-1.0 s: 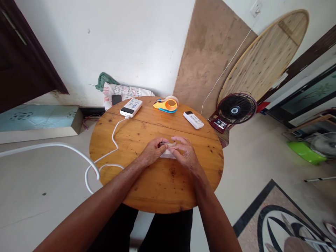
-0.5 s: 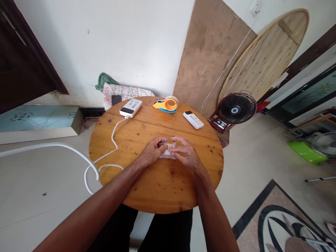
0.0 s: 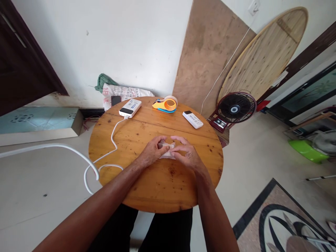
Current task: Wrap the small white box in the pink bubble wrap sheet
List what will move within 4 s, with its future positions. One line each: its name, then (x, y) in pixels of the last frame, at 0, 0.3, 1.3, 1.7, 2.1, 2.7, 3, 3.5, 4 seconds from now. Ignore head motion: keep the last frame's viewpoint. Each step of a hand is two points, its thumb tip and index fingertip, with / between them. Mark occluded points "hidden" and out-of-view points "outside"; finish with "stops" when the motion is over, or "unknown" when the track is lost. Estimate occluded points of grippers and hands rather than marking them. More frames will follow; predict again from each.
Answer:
left hand: (170, 148)/(168, 141) (170, 148)/(168, 140) (171, 150)/(167, 134) stops
right hand: (173, 152)/(170, 152) (174, 148)/(172, 140) (170, 149)/(170, 138) (173, 151)/(171, 138) (171, 150)/(170, 140) (171, 149)/(171, 139) (170, 145)/(172, 139) stops

